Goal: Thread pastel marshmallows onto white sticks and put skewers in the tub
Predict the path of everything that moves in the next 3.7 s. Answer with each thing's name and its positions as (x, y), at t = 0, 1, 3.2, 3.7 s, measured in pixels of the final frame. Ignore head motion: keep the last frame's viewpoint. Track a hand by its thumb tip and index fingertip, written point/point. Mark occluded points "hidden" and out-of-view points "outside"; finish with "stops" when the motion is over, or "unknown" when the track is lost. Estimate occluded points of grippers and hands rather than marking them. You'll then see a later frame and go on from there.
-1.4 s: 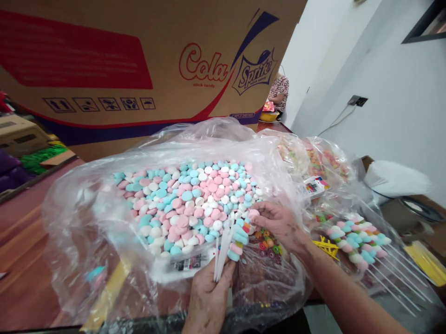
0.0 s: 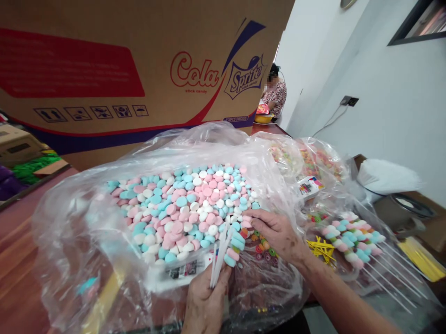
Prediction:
marshmallow skewer: (236, 247) (230, 246) (356, 221) hidden
pink marshmallow: (247, 221) (238, 230) (352, 204) hidden
left hand: (229, 267)/(227, 292) (227, 261)/(227, 279) unknown
right hand: (252, 220)/(242, 217) (246, 236)/(232, 225) (367, 215)/(360, 212) (383, 234)/(373, 218)

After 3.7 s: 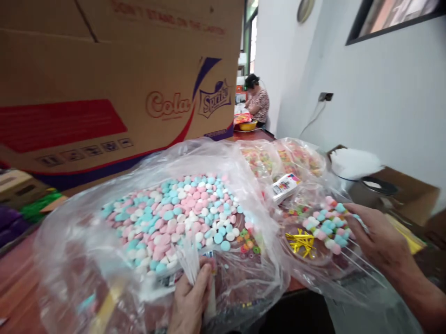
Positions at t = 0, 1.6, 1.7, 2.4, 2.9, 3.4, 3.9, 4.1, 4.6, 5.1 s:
bundle of white sticks: hidden hidden (193, 260) (192, 258) (192, 259) (193, 260) (196, 257) (198, 257) (211, 259) (211, 257)
white skewer stick: hidden hidden (210, 254) (208, 250) (208, 249) (208, 251) (210, 251) (211, 250) (224, 250) (222, 249)
white marshmallow: hidden hidden hidden (223, 233) (223, 233) (223, 233) (226, 235) (223, 232) (215, 223) (209, 225)
right hand: (346, 218)/(339, 205) (235, 224)/(232, 225) (242, 220)/(238, 218) (238, 234)/(233, 237) (243, 222)/(239, 223) (239, 232)/(236, 236) (239, 236)/(234, 238) (238, 237)/(233, 239) (231, 220)/(234, 218) (227, 223)/(230, 220)

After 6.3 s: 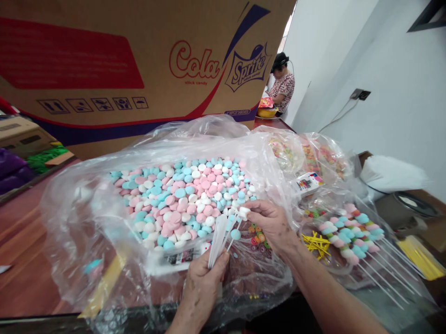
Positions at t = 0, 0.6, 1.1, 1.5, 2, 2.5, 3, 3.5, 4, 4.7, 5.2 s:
bundle of white sticks: (217, 240) (214, 243) (209, 242) (210, 242) (211, 241) (219, 243) (222, 243) (221, 244) (220, 242) (206, 240) (206, 240)
white skewer stick: (232, 238) (228, 241) (226, 240) (225, 239) (226, 239) (234, 237) (236, 236) (236, 235) (233, 238) (223, 233) (223, 233)
white marshmallow: (244, 213) (236, 221) (225, 239) (224, 239) (225, 240) (230, 242) (232, 243) (232, 241) (231, 241) (221, 238) (221, 237)
green candy ring: hidden hidden hidden hidden hidden (251, 213) (244, 214) (245, 214) (237, 227) (224, 227) (225, 227)
left hand: (228, 254)/(231, 256) (226, 254)/(227, 249) (223, 252)/(223, 265) (224, 252)/(222, 272) (224, 252)/(222, 272) (227, 256)/(226, 275) (227, 255)/(223, 276) (227, 254)/(228, 271) (227, 254)/(225, 273) (220, 249)/(221, 255) (220, 250)/(221, 256)
right hand: (245, 214)/(242, 209) (242, 226)/(229, 217) (254, 219)/(245, 216) (261, 220)/(254, 221) (256, 223)/(248, 224) (251, 216)/(248, 214) (244, 218)/(245, 213) (247, 216)/(248, 213) (241, 229)/(234, 227) (249, 221)/(241, 221) (241, 237)/(234, 238)

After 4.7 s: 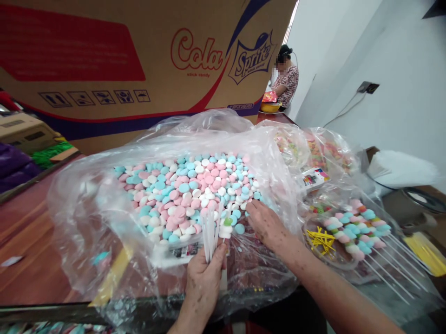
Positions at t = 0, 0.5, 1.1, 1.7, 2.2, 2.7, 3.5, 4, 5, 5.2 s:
bundle of white sticks: (210, 234) (209, 234) (226, 237) (224, 236) (222, 238) (215, 238) stops
white skewer stick: (226, 227) (227, 227) (239, 229) (238, 228) (235, 229) (230, 233) stops
white marshmallow: (225, 232) (225, 231) (235, 236) (235, 236) (233, 235) (228, 238) stops
green candy ring: (228, 222) (228, 221) (239, 227) (239, 227) (237, 226) (231, 231) stops
blue marshmallow: (239, 228) (239, 228) (251, 204) (247, 206) (239, 214) (233, 225) (235, 221) stops
left hand: (224, 243)/(225, 249) (224, 244)/(225, 250) (230, 250)/(231, 266) (231, 248)/(229, 266) (229, 249)/(233, 251) (225, 249)/(228, 255) (226, 247)/(224, 267) stops
right hand: (252, 216)/(244, 216) (245, 231)/(238, 232) (255, 203)/(256, 201) (250, 206)/(247, 202) (248, 217)/(236, 207) (240, 234)/(226, 224) (261, 221)/(260, 225) (266, 228)/(263, 233) (250, 227)/(244, 228) (253, 225)/(248, 229)

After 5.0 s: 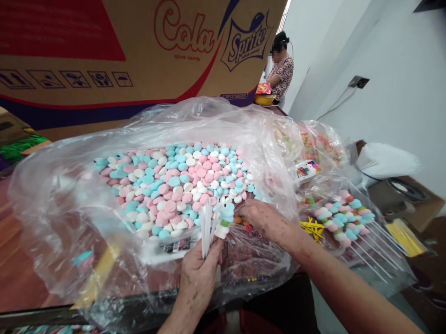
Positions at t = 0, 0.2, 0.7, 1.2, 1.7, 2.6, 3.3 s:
bundle of white sticks: (208, 230) (208, 230) (217, 232) (217, 234) (207, 231) stops
yellow-green candy ring: hidden hidden (241, 201) (238, 207) (229, 210) (226, 207) (227, 206)
right hand: (244, 220)/(238, 221) (246, 218)/(241, 222) (242, 204)/(240, 200) (242, 210)/(236, 205) (250, 204)/(241, 194) (260, 201)/(253, 203) (242, 219)/(236, 221)

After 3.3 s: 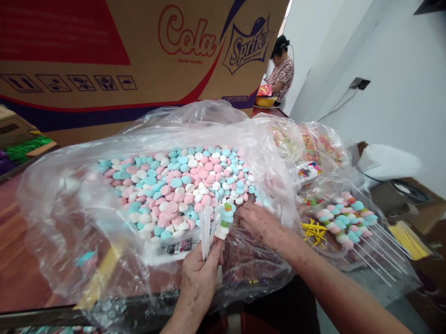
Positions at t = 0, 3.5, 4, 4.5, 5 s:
right hand: (243, 220)/(237, 222) (285, 160)/(278, 161) (259, 202)/(254, 202) (256, 197)/(252, 199) (259, 214)/(254, 216)

